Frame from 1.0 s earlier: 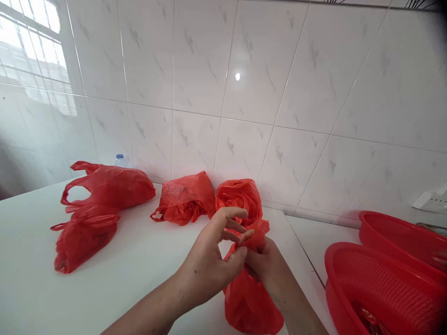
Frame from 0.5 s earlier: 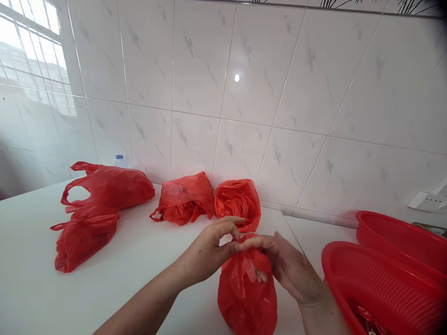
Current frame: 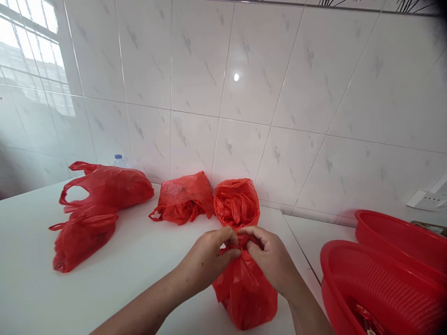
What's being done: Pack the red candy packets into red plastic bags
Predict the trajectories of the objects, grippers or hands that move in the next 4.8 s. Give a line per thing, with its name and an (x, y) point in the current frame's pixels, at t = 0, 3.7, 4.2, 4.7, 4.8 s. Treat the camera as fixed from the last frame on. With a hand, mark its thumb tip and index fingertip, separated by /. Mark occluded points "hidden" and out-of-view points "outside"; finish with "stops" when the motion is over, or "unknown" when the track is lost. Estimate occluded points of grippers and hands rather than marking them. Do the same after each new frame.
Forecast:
red plastic bag: (246, 287) (107, 248) stops
right hand: (248, 242)/(236, 234) (247, 248)/(244, 249) (247, 248)/(244, 251) (248, 227)/(244, 218) (250, 224)/(245, 216)

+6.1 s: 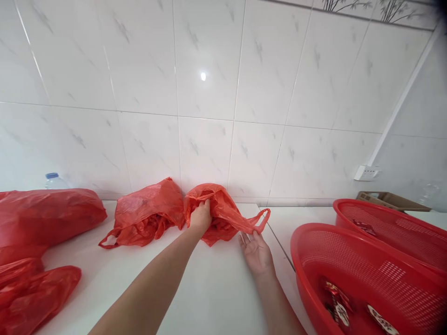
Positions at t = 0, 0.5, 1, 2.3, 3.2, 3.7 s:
red plastic bag: (234, 220) (240, 293) (214, 303) (233, 270) (227, 272) (219, 270)
left hand: (214, 212)/(211, 205) (214, 214)/(211, 200) (224, 280)/(222, 259) (185, 252)/(183, 236) (195, 264)/(198, 264) (182, 248)/(182, 233)
right hand: (252, 230)/(251, 227) (267, 251)/(269, 263) (239, 256)/(236, 250) (260, 258)/(259, 255) (220, 277)/(220, 273) (230, 289)/(231, 258)

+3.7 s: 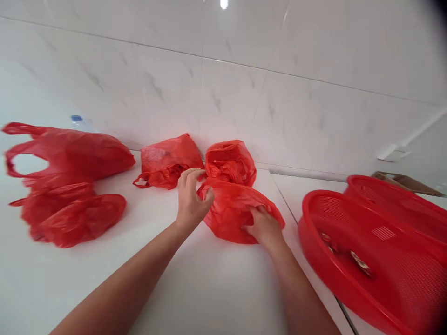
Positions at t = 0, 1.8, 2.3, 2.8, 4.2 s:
red plastic bag: (239, 212) (230, 225) (231, 227) (231, 228) (226, 226)
bunch of red candy packets: (341, 251) hidden hidden (333, 217) (238, 220)
left hand: (211, 191)/(210, 179) (205, 207)/(203, 205) (206, 209)/(204, 207) (206, 208)/(205, 205) (209, 208)/(208, 202)

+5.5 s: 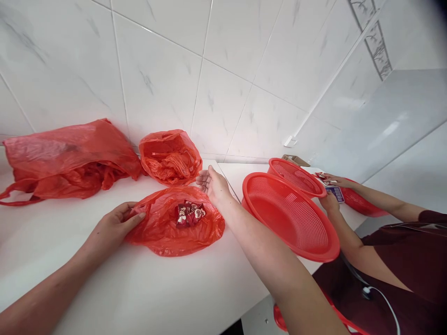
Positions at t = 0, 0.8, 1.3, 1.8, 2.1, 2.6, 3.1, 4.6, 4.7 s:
right hand: (211, 166)/(201, 173) (210, 165)/(199, 172) (208, 166)/(197, 174) (178, 170)/(186, 185) (161, 188)/(172, 196) (155, 204)/(162, 217) (172, 174)/(181, 189) (226, 164)/(227, 169) (226, 164)/(228, 170)

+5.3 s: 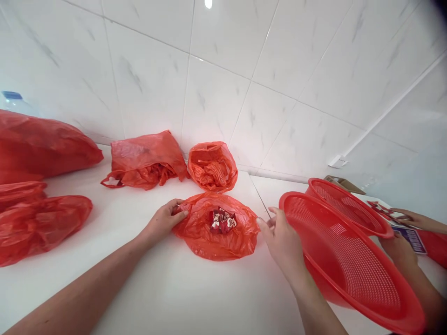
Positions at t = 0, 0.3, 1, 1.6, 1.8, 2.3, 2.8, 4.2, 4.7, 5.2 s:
red plastic bag: (217, 227) (217, 227) (226, 214) (229, 214) (233, 213) (220, 217) (214, 238) (219, 244) stops
left hand: (190, 210)/(190, 207) (193, 207)/(190, 200) (187, 169)/(186, 174) (200, 214)/(198, 180) unknown
right hand: (259, 218)/(267, 208) (251, 229)/(254, 220) (281, 179)/(274, 174) (254, 209)/(276, 197) (253, 215)/(277, 203) (260, 188)/(253, 187) (217, 221)/(215, 203) (224, 219)/(220, 219) (226, 217)/(226, 222) (224, 228)/(219, 212)

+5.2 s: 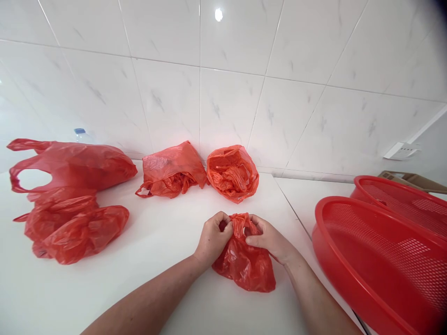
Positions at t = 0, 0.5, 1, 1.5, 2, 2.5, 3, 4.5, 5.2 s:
red plastic bag: (243, 257) (246, 254) (249, 252) (254, 236) (248, 245) (232, 247) (228, 249) (126, 195) (126, 195)
left hand: (231, 224)/(229, 229) (237, 231)/(236, 236) (232, 226)/(233, 231) (225, 218)/(226, 222) (243, 262)/(234, 206) (239, 236)/(241, 231) (220, 233)/(220, 232) unknown
right hand: (246, 240)/(239, 221) (252, 224)/(249, 223) (262, 215)/(256, 212) (284, 217)/(281, 212) (248, 240)/(249, 207) (240, 233)/(239, 229) unknown

